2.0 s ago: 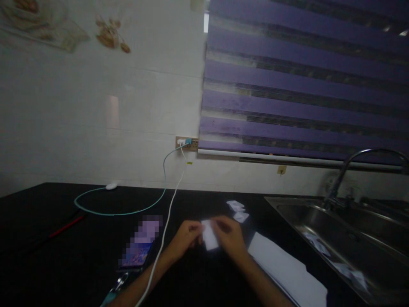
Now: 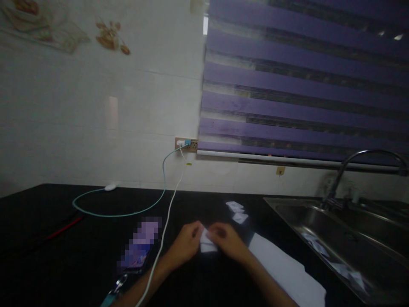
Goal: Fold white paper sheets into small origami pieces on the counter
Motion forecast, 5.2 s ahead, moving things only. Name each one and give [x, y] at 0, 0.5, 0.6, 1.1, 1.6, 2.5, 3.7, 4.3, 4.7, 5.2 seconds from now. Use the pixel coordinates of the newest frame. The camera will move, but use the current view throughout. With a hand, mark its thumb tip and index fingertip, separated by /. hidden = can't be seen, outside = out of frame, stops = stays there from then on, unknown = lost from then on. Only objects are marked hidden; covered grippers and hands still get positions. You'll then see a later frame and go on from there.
white folded origami paper: [207, 241] [209, 240] [208, 240] [211, 239] [204, 243] [217, 233] [217, 235] stops
left hand: [204, 226]/[202, 237] [208, 233]/[205, 248] [208, 233]/[205, 249] [205, 228]/[207, 233] [204, 229]/[201, 238] [121, 260]/[149, 215] [122, 261]/[147, 218] [122, 258]/[145, 217] [141, 224]/[143, 208] [142, 232]/[146, 212]
right hand: [209, 232]/[208, 235] [208, 232]/[213, 243] [208, 230]/[212, 241] [209, 230]/[209, 238] [208, 235]/[205, 235] [217, 227]/[216, 229] [220, 230]/[212, 228] [222, 232]/[211, 229] stops

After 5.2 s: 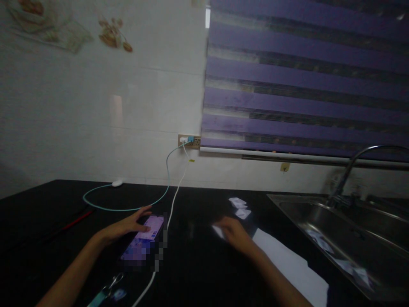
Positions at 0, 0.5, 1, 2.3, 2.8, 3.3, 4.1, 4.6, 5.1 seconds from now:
left hand: [148, 226]/[151, 207] [132, 243]/[149, 208] [126, 250]/[150, 211] [128, 252]/[152, 213] [129, 252]/[152, 213] [147, 221]/[149, 208] [151, 226]/[153, 209] [152, 227]/[153, 209] [146, 226]/[150, 208]

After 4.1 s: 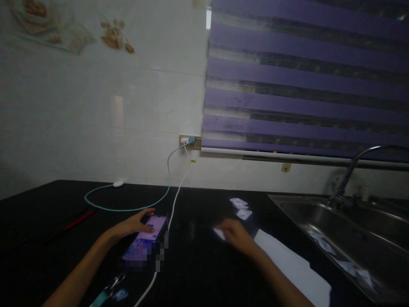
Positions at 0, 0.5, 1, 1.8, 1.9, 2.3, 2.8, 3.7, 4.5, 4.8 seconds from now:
white folded origami paper: [219, 233] [219, 233] [219, 233] [222, 228] [221, 228] [219, 229] [214, 234] [212, 241] [209, 225] [208, 223]
left hand: [152, 226]/[154, 210] [153, 228]/[154, 209] [147, 227]/[151, 208] [179, 213]/[181, 210] [191, 219]/[193, 215] [212, 223]/[212, 231] [212, 225]/[209, 234] [213, 224]/[209, 244] [214, 229]/[209, 245] [212, 226]/[207, 245]
right hand: [225, 229]/[216, 229] [225, 229]/[215, 229] [225, 229]/[215, 229] [219, 229]/[215, 225] [218, 231]/[215, 224] [214, 231]/[212, 225] [215, 227]/[211, 227] [214, 229]/[215, 227] [212, 228]/[209, 214] [214, 225]/[211, 215]

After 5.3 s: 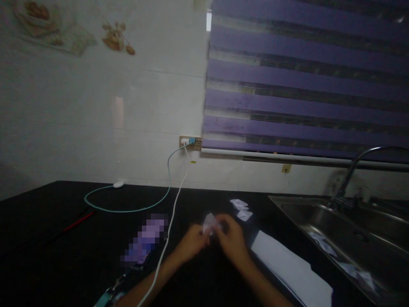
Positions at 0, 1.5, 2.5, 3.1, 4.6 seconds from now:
white folded origami paper: [210, 225] [203, 224] [212, 233] [213, 239] [213, 233]
left hand: [212, 226]/[210, 243] [206, 222]/[201, 231] [208, 230]/[209, 230] [210, 234]/[214, 233] [120, 252]/[140, 216]
right hand: [215, 225]/[214, 221] [214, 241]/[209, 216] [219, 230]/[217, 232] [217, 240]/[220, 238] [219, 233]/[221, 232]

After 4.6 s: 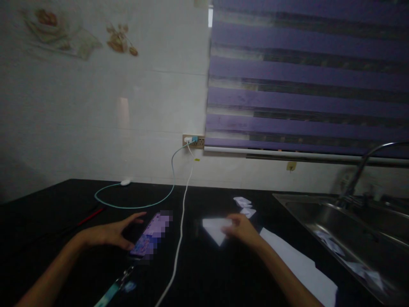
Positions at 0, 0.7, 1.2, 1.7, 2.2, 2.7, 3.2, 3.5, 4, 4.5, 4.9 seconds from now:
left hand: [128, 245]/[146, 212] [145, 227]/[153, 208] [156, 223]/[159, 208] [153, 221]/[155, 212] [215, 229]/[212, 204] [214, 233]/[215, 222] [215, 242]/[215, 231] [216, 232]/[213, 238] [216, 231]/[212, 238] [212, 227]/[217, 225] [210, 227]/[211, 230]

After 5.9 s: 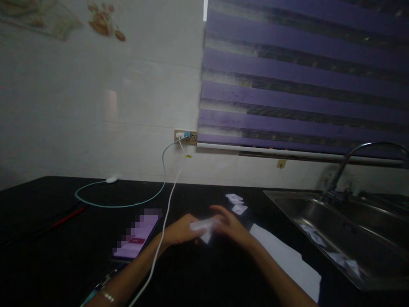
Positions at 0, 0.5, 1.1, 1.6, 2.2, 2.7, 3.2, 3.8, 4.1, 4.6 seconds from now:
white folded origami paper: [205, 229] [205, 233] [208, 234] [206, 233] [206, 227] [208, 216] [204, 212] [208, 212] stops
left hand: [207, 230]/[201, 238] [208, 232]/[199, 243] [208, 234]/[204, 245] [204, 229]/[204, 245] [200, 224]/[189, 236] [203, 215]/[206, 212] [203, 214]/[205, 209] [200, 212]/[202, 223] [202, 213]/[205, 212] [202, 210]/[206, 214]
right hand: [214, 227]/[210, 209] [208, 228]/[209, 233] [209, 228]/[211, 232] [214, 226]/[215, 238] [216, 221]/[216, 234] [216, 213]/[212, 211] [215, 212]/[213, 213] [218, 211]/[217, 214] stops

